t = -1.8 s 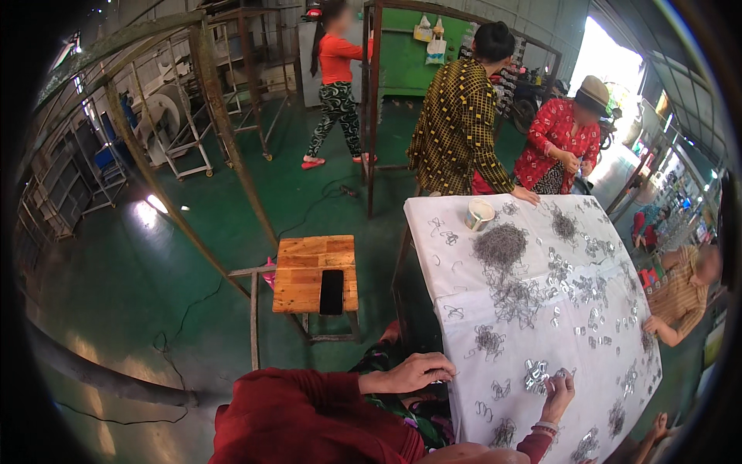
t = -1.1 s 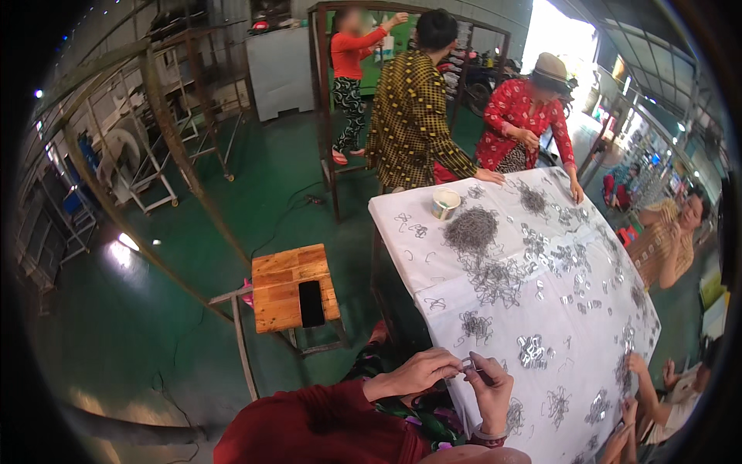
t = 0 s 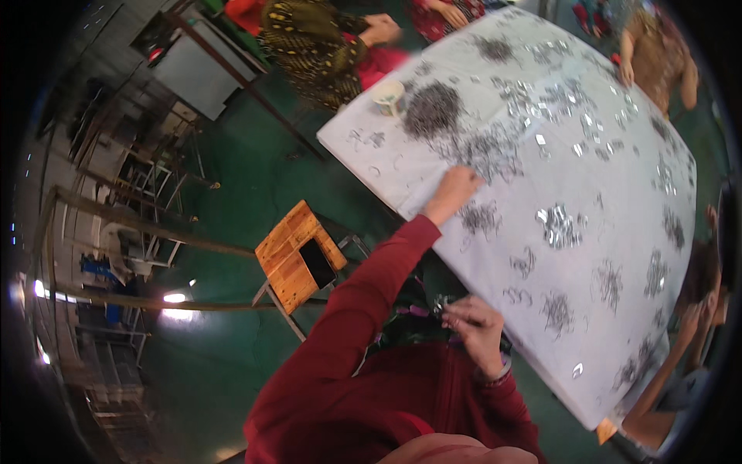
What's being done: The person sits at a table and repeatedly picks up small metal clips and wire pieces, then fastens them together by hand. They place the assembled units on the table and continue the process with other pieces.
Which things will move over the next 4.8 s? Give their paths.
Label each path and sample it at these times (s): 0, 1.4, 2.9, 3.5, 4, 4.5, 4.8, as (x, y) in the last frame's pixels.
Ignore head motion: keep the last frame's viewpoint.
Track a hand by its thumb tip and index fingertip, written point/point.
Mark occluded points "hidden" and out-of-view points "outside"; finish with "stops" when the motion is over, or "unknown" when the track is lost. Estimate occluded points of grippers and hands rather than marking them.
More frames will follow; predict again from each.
chain of metal buckles and wire hooks: (442, 306) (464, 295) (466, 289) (462, 279) (454, 295) (444, 298) (444, 290)
left hand: (479, 183)/(472, 181) (460, 290)/(458, 283) (458, 290)/(458, 285) (449, 268)/(453, 258) (470, 182)/(468, 178) (456, 173)/(458, 164) (463, 216)/(463, 209)
right hand: (449, 317)/(446, 309) (472, 290)/(474, 287) (484, 281)/(488, 274) (471, 291)/(474, 285) (461, 300)/(461, 292) (459, 303)/(459, 297) (459, 291)/(459, 284)

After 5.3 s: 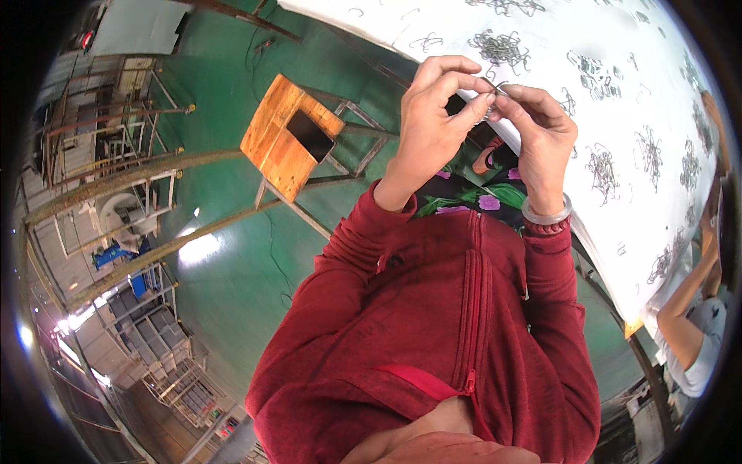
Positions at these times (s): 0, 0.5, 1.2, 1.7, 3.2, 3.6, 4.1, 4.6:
chain of metal buckles and wire hooks: (490, 104) (452, 99) (279, 137) (194, 252) (212, 333) (209, 384) (189, 399) (189, 399)
left hand: (483, 97)/(481, 86) (451, 59)/(442, 49) (57, 245)/(44, 231) (101, 375)/(98, 373) (137, 453)/(137, 452) outside (52, 345)/(59, 356) (46, 334)/(48, 339)
right hand: (502, 100)/(502, 89) (637, 87)/(634, 69) (487, 92)/(476, 71) (415, 70)/(408, 67) stops

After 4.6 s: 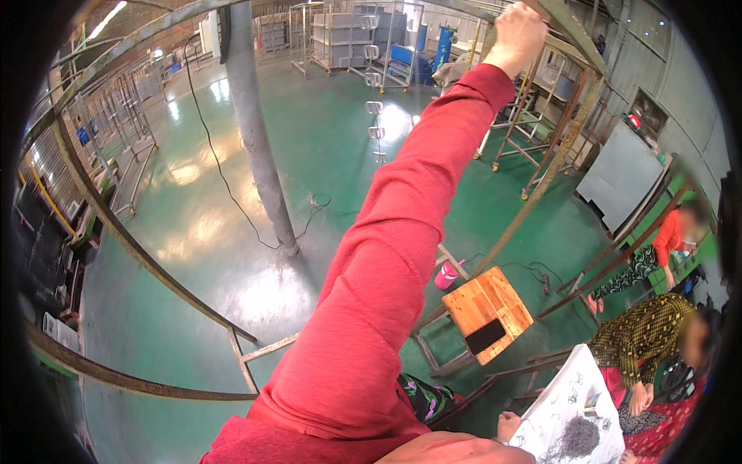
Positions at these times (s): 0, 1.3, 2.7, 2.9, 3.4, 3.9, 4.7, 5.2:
short chain of metal buckles and wire hooks: hidden (513, 457) outside outside outside outside outside outside
left hand: (543, 28)/(535, 21) (516, 450)/(518, 452) (476, 460)/(486, 461) (526, 451)/(527, 451) (538, 454)/(538, 456) (549, 452)/(548, 450) outside outside
right hand: (501, 418)/(504, 415) outside outside outside outside outside outside outside

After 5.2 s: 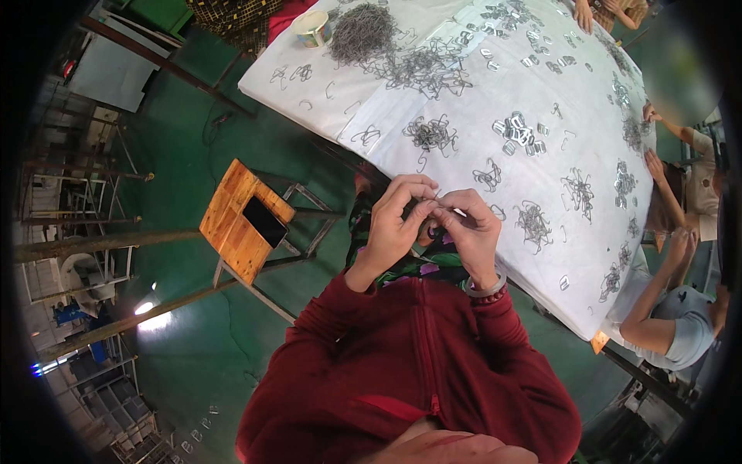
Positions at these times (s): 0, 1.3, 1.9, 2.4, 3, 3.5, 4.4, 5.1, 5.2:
short chain of metal buckles and wire hooks: (436, 204) (416, 210) (419, 237) (422, 230) (433, 209) (420, 223) (427, 206) (413, 235) (417, 234)
left hand: (430, 202)/(429, 196) (405, 221)/(408, 212) (408, 88)/(407, 87) (393, 88)/(393, 86) (427, 213)/(425, 207) (414, 216)/(414, 214) (418, 215)/(418, 208) (386, 103)/(385, 101) (383, 96)/(382, 96)
right hand: (442, 209)/(444, 198) (430, 218)/(430, 208) (431, 240)/(432, 231) (432, 234)/(432, 224) (438, 215)/(435, 206) (525, 165)/(526, 155) (439, 212)/(437, 196) (424, 234)/(420, 224) (425, 236)/(422, 226)

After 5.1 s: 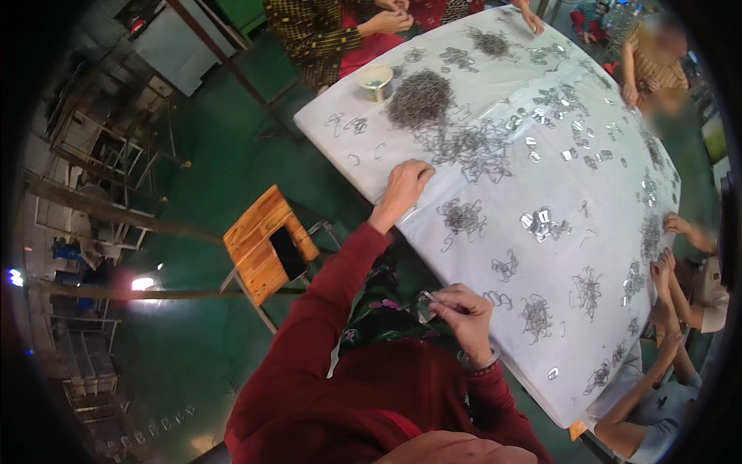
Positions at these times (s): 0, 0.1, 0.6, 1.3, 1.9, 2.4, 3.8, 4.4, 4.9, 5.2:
short chain of metal buckles and wire hooks: (424, 305) (428, 305) (434, 291) (441, 286) (432, 293) (422, 296) (440, 292) (419, 279) (425, 296) (420, 290)
left hand: (429, 172)/(428, 169) (427, 162)/(426, 162) (427, 177)/(426, 173) (437, 285)/(438, 278) (424, 288)/(426, 284) (417, 291)/(419, 287) (435, 291)/(436, 284) (410, 257)/(412, 240) (448, 160)/(440, 158) (438, 162)/(436, 159)
right hand: (434, 307)/(433, 298) (435, 308)/(434, 300) (441, 296)/(442, 284) (444, 287)/(448, 282) (543, 226)/(545, 215) (543, 227)/(541, 225) (454, 279)/(464, 260) (433, 288)/(431, 274) (434, 299)/(427, 286) (430, 297)/(430, 281)

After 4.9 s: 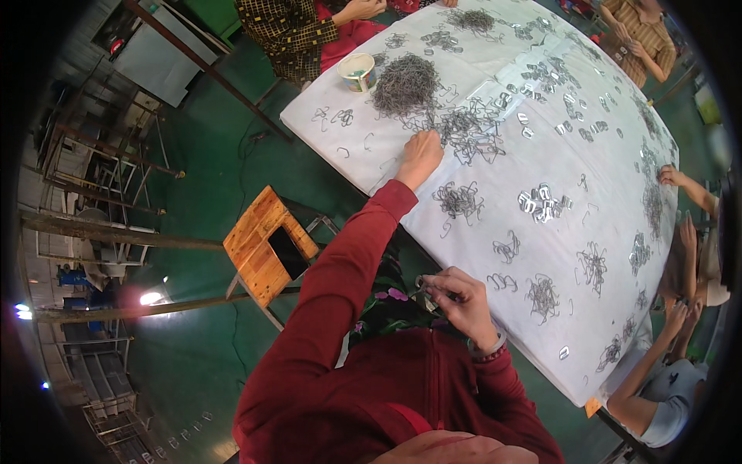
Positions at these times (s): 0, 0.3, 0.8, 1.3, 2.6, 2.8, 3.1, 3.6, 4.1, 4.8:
short chain of metal buckles and wire hooks: (425, 290) (420, 284) (428, 285) (426, 279) (439, 274) (430, 269) (443, 272) (437, 271) stops
left hand: (439, 147)/(431, 146) (429, 151)/(426, 148) (422, 282)/(421, 276) (417, 277)/(419, 272) (425, 276)/(426, 259) (417, 193)/(421, 185) (435, 148)/(436, 145) (440, 232)/(438, 227) (433, 269)/(431, 264) (428, 271)/(428, 269)
right hand: (435, 292)/(426, 280) (430, 290)/(429, 274) (432, 288)/(433, 279) (482, 245)/(482, 235) (447, 279)/(450, 271) (446, 280)/(449, 272) (452, 278)/(454, 270) (449, 279)/(450, 272) (444, 279)/(445, 272) (468, 261)/(466, 257)

